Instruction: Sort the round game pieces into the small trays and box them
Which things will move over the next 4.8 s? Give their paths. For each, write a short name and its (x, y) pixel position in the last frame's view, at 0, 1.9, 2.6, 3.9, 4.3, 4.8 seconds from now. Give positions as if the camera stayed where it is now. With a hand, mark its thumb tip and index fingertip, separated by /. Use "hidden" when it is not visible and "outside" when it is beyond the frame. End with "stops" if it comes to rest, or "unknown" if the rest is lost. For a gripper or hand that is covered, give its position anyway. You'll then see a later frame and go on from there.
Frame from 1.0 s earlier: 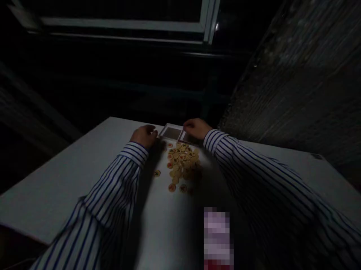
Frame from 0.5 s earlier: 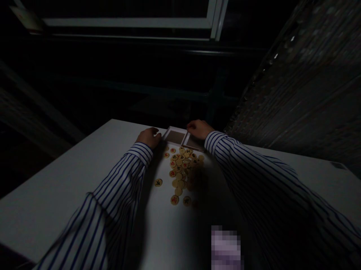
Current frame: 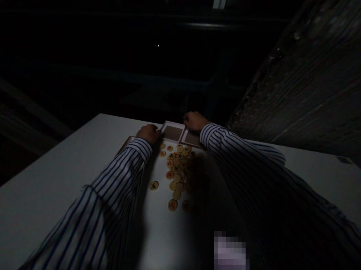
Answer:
small white square tray with brown base: (173, 132) (169, 115) (179, 113) (258, 170) (266, 181) (268, 190)
left hand: (161, 131)/(158, 132) (151, 117)/(153, 117) (151, 119)/(152, 115) (227, 179)/(218, 161) (236, 192)/(226, 172) (245, 204)/(232, 181)
right hand: (186, 122)/(185, 124) (189, 105)/(187, 106) (207, 100)/(204, 95) (304, 185)/(291, 152) (316, 201)/(299, 170) (307, 213)/(294, 177)

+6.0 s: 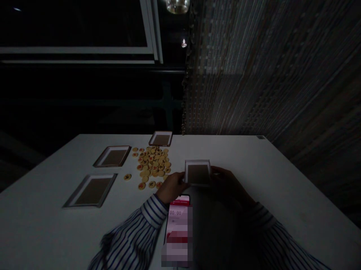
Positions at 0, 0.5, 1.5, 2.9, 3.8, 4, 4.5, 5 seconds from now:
left hand: (190, 185)/(192, 179) (190, 183)/(191, 178) (156, 186)/(156, 179) (182, 181)/(181, 175) (189, 173)/(188, 170) (188, 174)/(187, 170) (183, 177)/(185, 172) (183, 177)/(185, 172)
right hand: (212, 175)/(207, 168) (212, 174)/(206, 168) (185, 180)/(183, 179) (185, 176)/(181, 178) (211, 178)/(205, 175) (215, 179)/(210, 176) (209, 182)/(206, 181) (208, 182)/(203, 180)

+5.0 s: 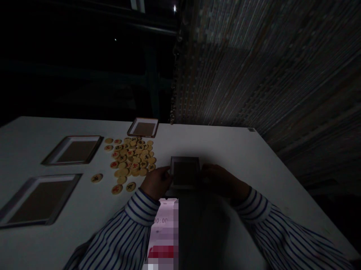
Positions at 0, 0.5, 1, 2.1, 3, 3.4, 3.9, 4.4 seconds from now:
round wooden game piece with red character: hidden hidden hidden hidden (133, 167) (135, 166) (135, 165) (152, 170)
left hand: (171, 176)/(173, 169) (172, 175)/(172, 168) (172, 176)/(172, 169) (170, 176)/(170, 169) (133, 171)/(133, 166) (136, 171)/(135, 164) (135, 167)/(137, 162) (151, 176)/(153, 165)
right hand: (199, 183)/(194, 179) (199, 185)/(195, 183) (200, 185)/(196, 182) (201, 188)/(196, 185) (189, 174)/(185, 170) (161, 171)/(158, 166) (161, 170)/(158, 166) (161, 170)/(155, 167)

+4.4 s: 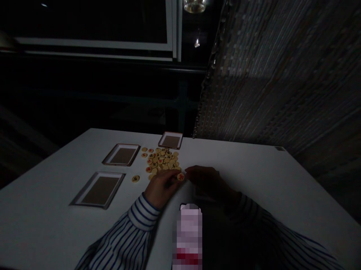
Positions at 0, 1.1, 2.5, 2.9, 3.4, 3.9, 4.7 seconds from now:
round wooden game piece with red character: (180, 177) hidden hidden hidden (212, 196) (212, 196) hidden
left hand: (181, 182)/(182, 173) (206, 187)/(205, 184) (193, 189)/(196, 184) (192, 189)/(196, 185) (192, 189)/(194, 184) (191, 190)/(193, 183) (142, 190)/(143, 183)
right hand: (190, 177)/(185, 175) (213, 195)/(208, 192) (214, 197)/(212, 197) (214, 198)/(212, 199) (227, 204)/(220, 188) (226, 201)/(222, 185) (196, 189)/(193, 185)

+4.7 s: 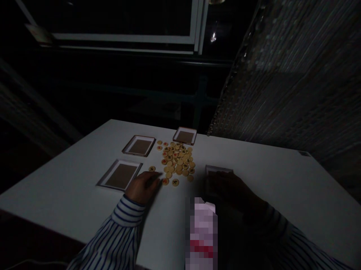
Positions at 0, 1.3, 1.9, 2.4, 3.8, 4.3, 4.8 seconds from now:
round wooden game piece with red character: (165, 181) (194, 183) hidden hidden hidden hidden hidden
left hand: (159, 180)/(160, 174) (192, 191)/(193, 181) (210, 196)/(211, 187) (217, 191)/(214, 187) (206, 186)/(208, 181) (206, 186)/(208, 180) (199, 181)/(199, 175)
right hand: (213, 185)/(208, 181) (202, 186)/(195, 183) (216, 190)/(211, 189) (226, 189)/(220, 185) (222, 192)/(216, 188) (221, 194)/(217, 192) (219, 189)/(218, 184)

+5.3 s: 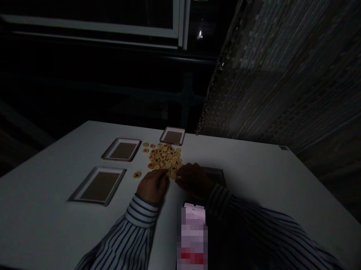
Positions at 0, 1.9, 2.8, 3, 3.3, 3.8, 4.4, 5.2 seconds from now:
round wooden game piece with red character: hidden hidden hidden hidden (152, 172) (147, 178) (163, 181) (203, 183)
left hand: (166, 177)/(168, 171) (151, 188)/(152, 186) (146, 185)/(149, 182) (143, 185)/(146, 182) (148, 183)/(149, 176) (148, 182)/(147, 175) (164, 185)/(165, 176) (201, 183)/(201, 181)
right hand: (177, 180)/(179, 177) (180, 178)/(180, 178) (159, 176)/(160, 172) (158, 176)/(160, 174) (151, 173)/(152, 175) (151, 175)/(150, 177) (171, 178)/(170, 176) (208, 190)/(201, 187)

